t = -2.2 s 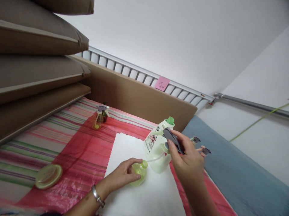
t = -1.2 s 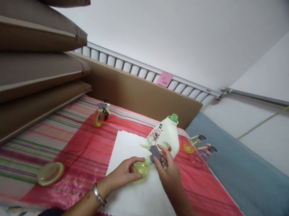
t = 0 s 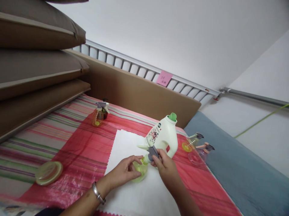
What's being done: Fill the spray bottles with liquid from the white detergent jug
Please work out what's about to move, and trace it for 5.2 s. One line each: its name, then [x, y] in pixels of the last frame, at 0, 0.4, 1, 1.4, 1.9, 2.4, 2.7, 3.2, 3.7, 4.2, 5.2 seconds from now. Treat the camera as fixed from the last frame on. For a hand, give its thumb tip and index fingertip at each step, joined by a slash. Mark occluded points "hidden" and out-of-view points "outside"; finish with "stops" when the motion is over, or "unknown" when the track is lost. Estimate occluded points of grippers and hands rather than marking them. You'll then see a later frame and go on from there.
round yellow-green spray bottle: [140, 170] [139, 171] [141, 170] [142, 174] [144, 178] [143, 176] [142, 178] [145, 179] [144, 176] [145, 178] [142, 172]
gray spray head with green trigger: [153, 153] [148, 155] [148, 154] [145, 153] [144, 152] [140, 149] [143, 150] [145, 152] [143, 151] [145, 153] [146, 150]
left hand: [139, 176]/[141, 166] [139, 177]/[141, 167] [143, 169]/[142, 159] [144, 159]/[143, 159] [145, 162]/[145, 158] [141, 159]/[137, 153] [148, 163]/[145, 157] [147, 164]/[146, 156] [145, 162]/[144, 155] [148, 162]/[147, 160] [123, 168]/[120, 159]
right hand: [153, 155]/[152, 156] [150, 157]/[148, 157] [149, 156]/[148, 158] [149, 156]/[147, 158] [149, 157]/[147, 157] [148, 157]/[147, 154] [146, 156]/[147, 153] [148, 157]/[147, 157] [147, 157]/[146, 157] [148, 157]/[146, 158] [148, 155]/[148, 157]

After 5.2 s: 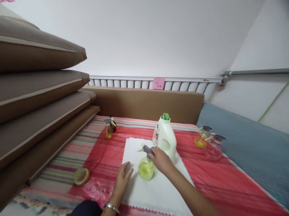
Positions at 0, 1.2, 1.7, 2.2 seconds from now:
left hand: [132, 168]/[131, 162] [150, 173]/[141, 158] [149, 172]/[142, 159] unknown
right hand: [150, 154]/[150, 155] [146, 159]/[147, 157] [146, 159]/[145, 157] [148, 163]/[146, 157]

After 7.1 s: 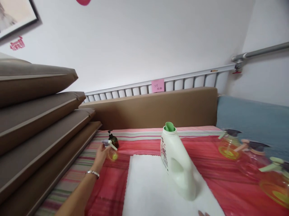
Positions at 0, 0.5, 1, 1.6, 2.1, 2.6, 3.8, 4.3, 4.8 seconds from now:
ribbed yellow spray bottle: [112, 154] outside outside outside outside outside outside outside outside
gray spray head with pale trigger: [107, 143] [153, 200] [149, 199] [151, 197] [149, 195] [144, 205] [141, 209] [141, 211] [142, 211]
left hand: [111, 144]/[110, 143] outside/[159, 201] outside/[156, 195] [158, 213]/[155, 195] [157, 213]/[154, 200] [162, 214]/[156, 198] outside/[154, 205] outside/[152, 200] outside/[152, 200]

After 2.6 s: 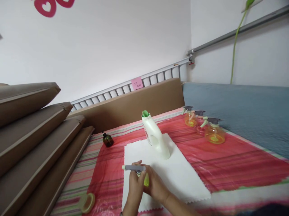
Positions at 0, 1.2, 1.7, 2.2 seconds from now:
gray spray head with pale trigger: [135, 168] [134, 173] stops
left hand: [145, 168]/[142, 162] [144, 174]/[142, 168] [146, 177]/[141, 166] [147, 178]/[142, 166]
right hand: [140, 184]/[139, 167] [143, 183]/[143, 165] [161, 149]/[160, 141] [153, 138]/[156, 141]

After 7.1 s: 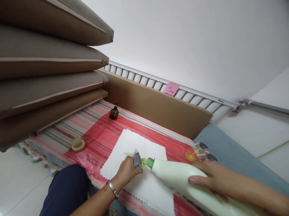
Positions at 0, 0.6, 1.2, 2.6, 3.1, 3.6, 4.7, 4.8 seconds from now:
ribbed yellow spray bottle: [144, 163] [143, 163] [144, 164] [144, 164] [144, 164] [144, 164] [135, 164] [135, 164]
gray spray head with pale trigger: [137, 160] [137, 160] [137, 160] [137, 161] [137, 161] [137, 161] [129, 155] [129, 155]
white detergent jug: [189, 182] [189, 183] [189, 183] [189, 183] [190, 183] hidden [174, 154] [174, 154]
left hand: [140, 171]/[139, 166] [140, 172]/[140, 166] [140, 172]/[139, 166] [141, 172]/[140, 167] [141, 173]/[140, 168] [140, 172]/[140, 167] [136, 166]/[135, 153] [137, 165]/[135, 153]

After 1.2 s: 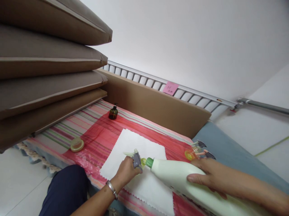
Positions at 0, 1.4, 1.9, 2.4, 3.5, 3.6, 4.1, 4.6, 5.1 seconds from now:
ribbed yellow spray bottle: [143, 163] [143, 163] [144, 164] [143, 164] [135, 163] [134, 164] [135, 163] [134, 164] [133, 165]
gray spray head with pale trigger: [136, 160] [137, 160] [137, 161] [136, 160] [129, 155] [128, 155] [129, 154] [130, 154] [144, 147]
white detergent jug: [188, 182] [189, 181] [189, 182] hidden [173, 154] [173, 153] [179, 155] stops
left hand: [140, 171]/[139, 166] [140, 172]/[140, 167] [141, 172]/[139, 167] [140, 172]/[140, 166] [136, 165]/[135, 153] [136, 165]/[135, 153] [137, 165]/[135, 153] [135, 166]/[136, 165] [135, 167]/[133, 153]

